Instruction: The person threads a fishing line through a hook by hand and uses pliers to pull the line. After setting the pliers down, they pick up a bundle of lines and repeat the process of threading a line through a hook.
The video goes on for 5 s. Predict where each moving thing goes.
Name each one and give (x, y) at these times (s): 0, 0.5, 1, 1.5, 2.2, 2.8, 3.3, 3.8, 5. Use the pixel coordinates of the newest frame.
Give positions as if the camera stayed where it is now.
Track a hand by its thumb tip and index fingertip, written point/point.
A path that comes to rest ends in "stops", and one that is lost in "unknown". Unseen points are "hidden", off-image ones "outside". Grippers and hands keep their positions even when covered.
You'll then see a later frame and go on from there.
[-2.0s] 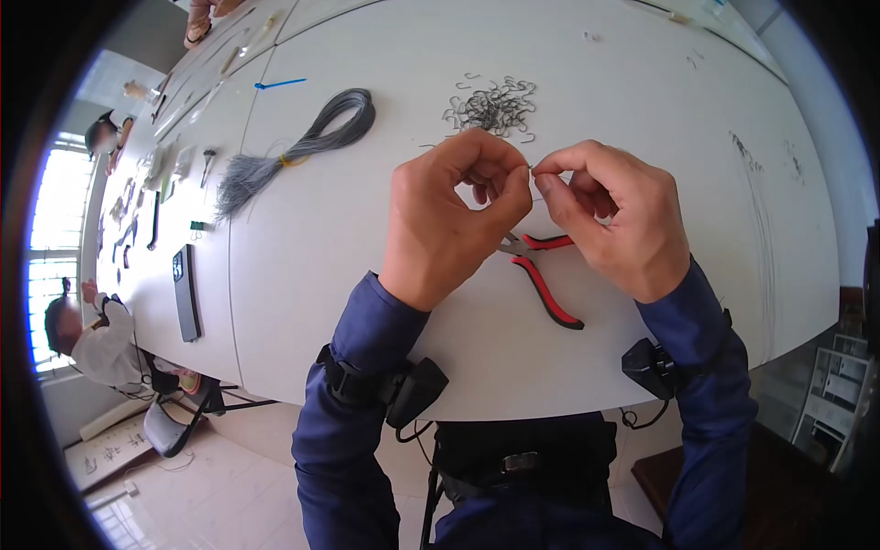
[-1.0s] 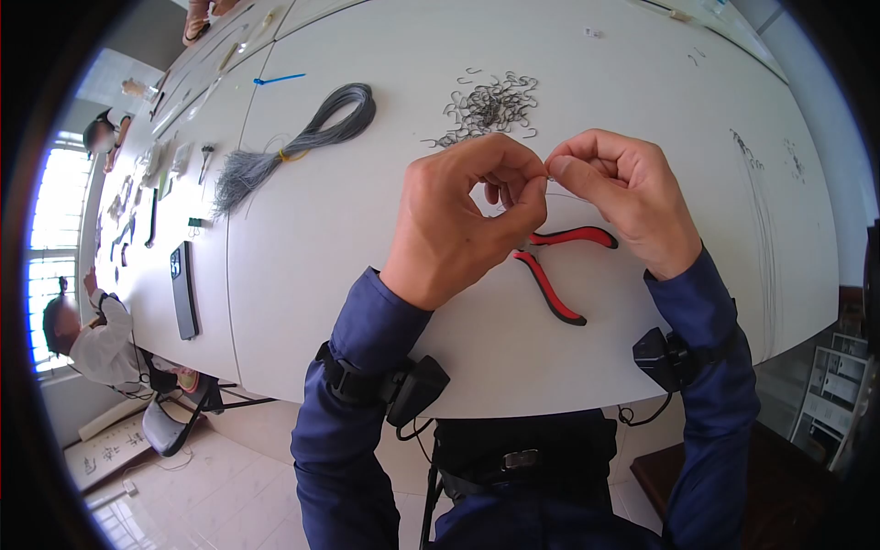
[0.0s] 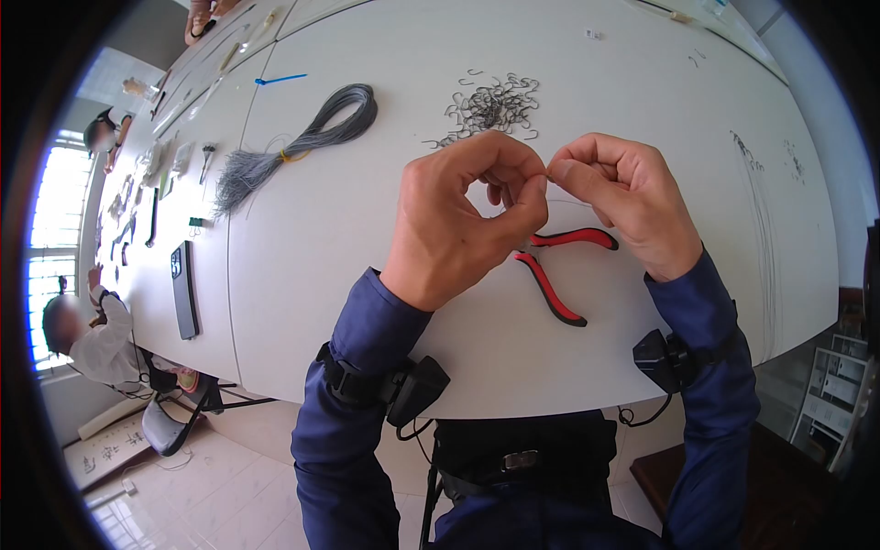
small metal fishing hook: (546, 173) (536, 159) (526, 153) (547, 175) (549, 179) (536, 167) (554, 171) (546, 167) (566, 185)
single thin fishing line: (557, 199) (549, 198) (530, 175) (557, 190) (556, 193) (541, 178) (559, 188) (549, 175) (572, 211)
left hand: (534, 188)/(529, 176) (520, 170)/(519, 156) (510, 164)/(509, 153) (533, 187)/(533, 176) (534, 186)/(536, 177) (523, 172)/(522, 166) (536, 177)/(533, 168) (534, 176)/(529, 170) (547, 193)/(543, 186)
right hand: (557, 168)/(548, 172) (552, 170)/(554, 175) (549, 190)/(558, 184) (560, 162)/(559, 162) (553, 168)/(552, 171) (559, 174)/(561, 165) (564, 158)/(562, 160) (564, 170)/(568, 162) (563, 153)/(561, 161)

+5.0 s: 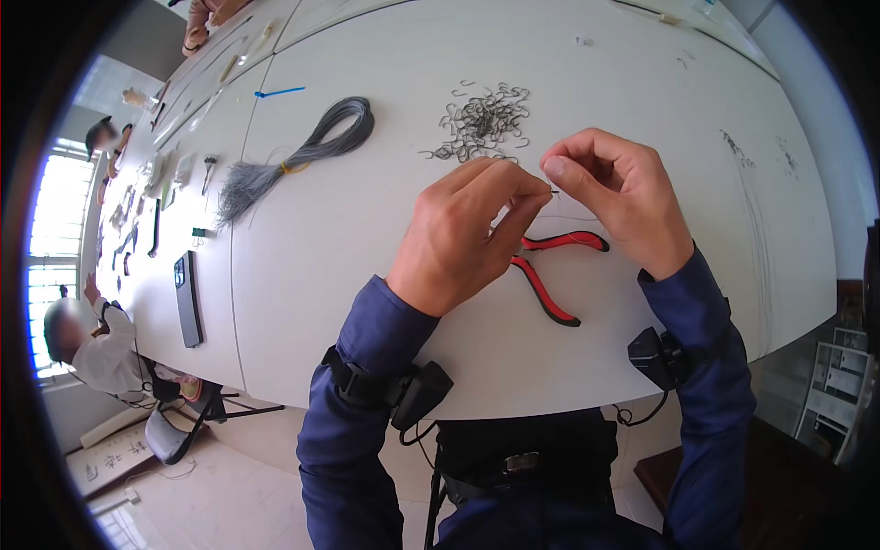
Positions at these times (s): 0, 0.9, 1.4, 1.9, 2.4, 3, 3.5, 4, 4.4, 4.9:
small metal fishing hook: (554, 191) (535, 167) (531, 166) (512, 153) (546, 189) (527, 172) (536, 171) (545, 187) (530, 170) (543, 186)
single thin fishing line: (561, 216) (549, 211) (546, 212) (519, 183) (556, 212) (532, 206) (543, 211) (549, 210) (537, 209) (551, 213)
left hand: (536, 199)/(532, 192) (523, 180)/(518, 166) (519, 176)/(514, 167) (504, 165)/(494, 160) (529, 198)/(524, 188) (516, 178)/(509, 173) (524, 179)/(514, 173) (530, 190)/(523, 185) (519, 176)/(513, 171) (527, 195)/(522, 188)
right hand: (551, 160)/(550, 168) (544, 168)/(542, 172) (543, 166)/(541, 174) (534, 190)/(538, 180) (548, 166)/(554, 169) (546, 185)/(549, 179) (546, 176)/(551, 179) (552, 172)/(557, 170) (540, 183)/(545, 190) (547, 167)/(549, 176)

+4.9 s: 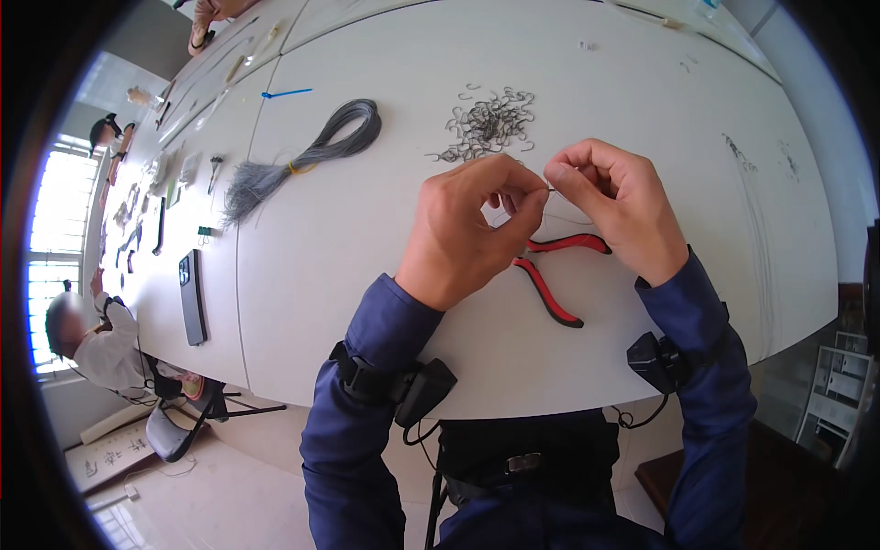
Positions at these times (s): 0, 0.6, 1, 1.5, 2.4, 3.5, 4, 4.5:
red-handled pliers: (538, 263) (538, 263) (538, 263) (538, 263) (544, 182) (730, 144) (835, 197) (836, 216)
small metal fishing hook: (550, 190) (418, 101) (392, 102) (429, 112) (477, 131) (455, 132) stops
single thin fishing line: (558, 216) (504, 138) (542, 134) (535, 197) (498, 197) (573, 99) (638, 112) (636, 117)
left hand: (534, 198)/(529, 191) (400, 110)/(417, 117) (381, 114)/(392, 114) (416, 119)/(428, 125) (472, 138)/(472, 141) (447, 140)/(454, 153) stops
right hand: (555, 171)/(556, 179) (570, 183)/(566, 187) (645, 182)/(644, 187) (576, 278)/(594, 228) (537, 207)/(562, 175) (735, 153)/(722, 156) (836, 195)/(822, 194) (836, 207)/(826, 211)

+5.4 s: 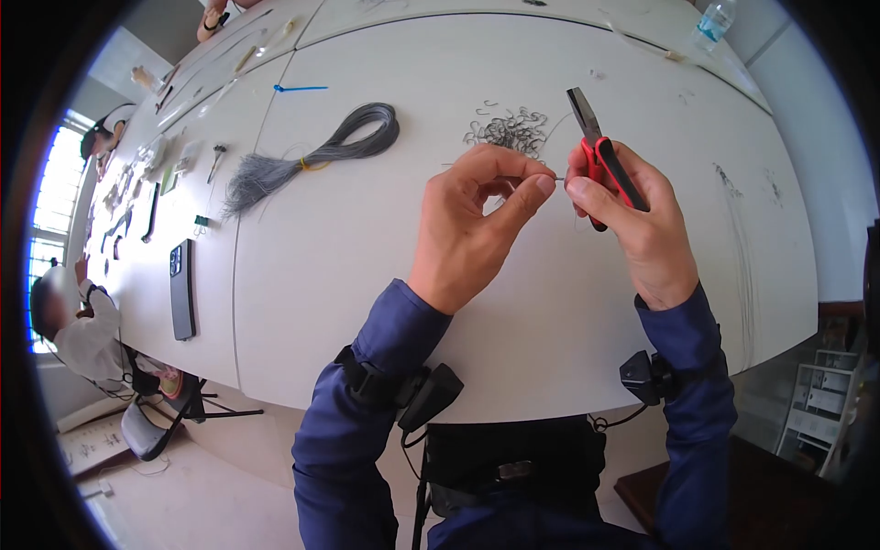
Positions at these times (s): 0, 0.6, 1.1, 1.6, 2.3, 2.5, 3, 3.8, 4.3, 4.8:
red-handled pliers: (600, 154) (596, 157) (597, 161) (589, 169) (593, 166) stops
left hand: (545, 182)/(540, 180) (548, 195)/(548, 183) (552, 197)/(548, 186) (545, 196)/(546, 191) (548, 196)/(544, 187) (546, 191)/(541, 184) (547, 190)/(542, 183) (554, 202)/(548, 192) (547, 185)/(542, 188) (552, 187)/(548, 189)
right hand: (576, 176)/(572, 169) (581, 184)/(570, 177) (575, 187)/(573, 164) (571, 193)/(568, 166) (573, 188)/(570, 166) stops

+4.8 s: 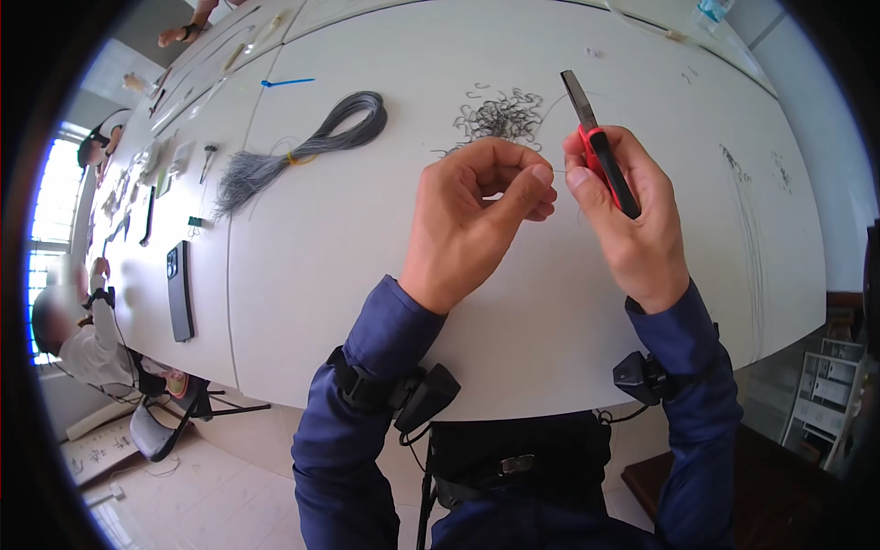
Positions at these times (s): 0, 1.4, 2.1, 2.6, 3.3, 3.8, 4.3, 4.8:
red-handled pliers: (595, 140) (592, 139) (579, 153) (560, 167) (561, 172) stops
small metal fishing hook: (554, 170) (551, 156) (551, 174) (497, 129) stops
single thin fishing line: (554, 104) (550, 101) (575, 87) (567, 86) (571, 87) stops
left hand: (547, 171)/(543, 173) (540, 160)/(549, 155) (533, 184)/(533, 176) (486, 135)/(479, 137) stops
right hand: (576, 171)/(571, 150) (586, 163)/(561, 154) (586, 157)/(553, 164) (551, 183)/(559, 167) (553, 185)/(564, 175) stops

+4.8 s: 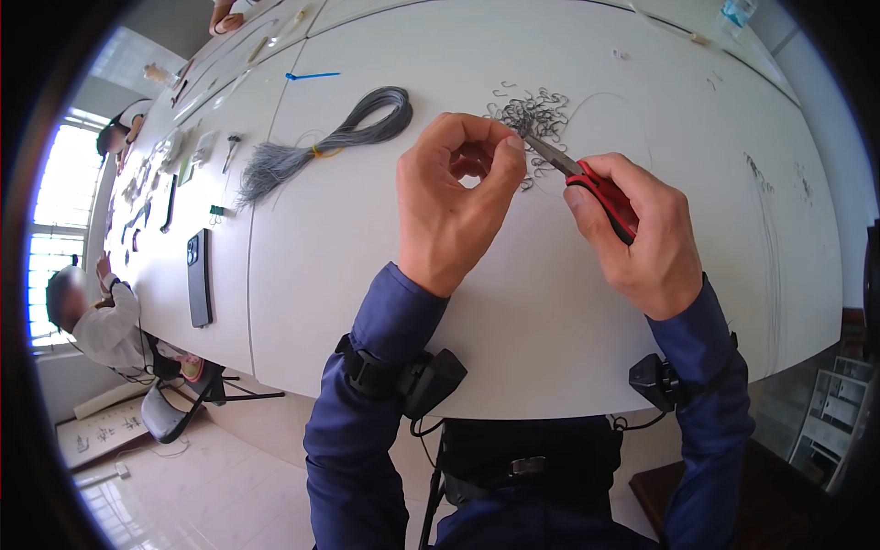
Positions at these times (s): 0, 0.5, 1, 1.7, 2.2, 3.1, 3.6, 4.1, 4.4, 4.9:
red-handled pliers: (586, 179) (587, 182) (552, 263) stops
small metal fishing hook: (523, 136) (523, 137) (522, 125) (583, 171) (592, 180) (595, 190) (596, 195) (596, 204) (628, 331) (622, 319)
single thin fishing line: (601, 94) (603, 93) (608, 88) (601, 92) (603, 88) (610, 87) (610, 89) (752, 211) (774, 339) (772, 388)
left hand: (516, 139)/(507, 142) (517, 139)/(507, 142) (508, 129)/(503, 121) (560, 180)/(560, 161) (569, 190)/(571, 170) (573, 199)/(579, 179) (576, 202)/(576, 189) (577, 208)/(579, 198) (609, 326)/(613, 323) (603, 317)/(604, 315)
right hand: (574, 194)/(587, 182) (574, 197)/(588, 189) (563, 281)/(554, 242) (606, 169)/(597, 178) (610, 178)/(599, 190) (616, 183)/(598, 213) (616, 185)/(603, 216) unknown

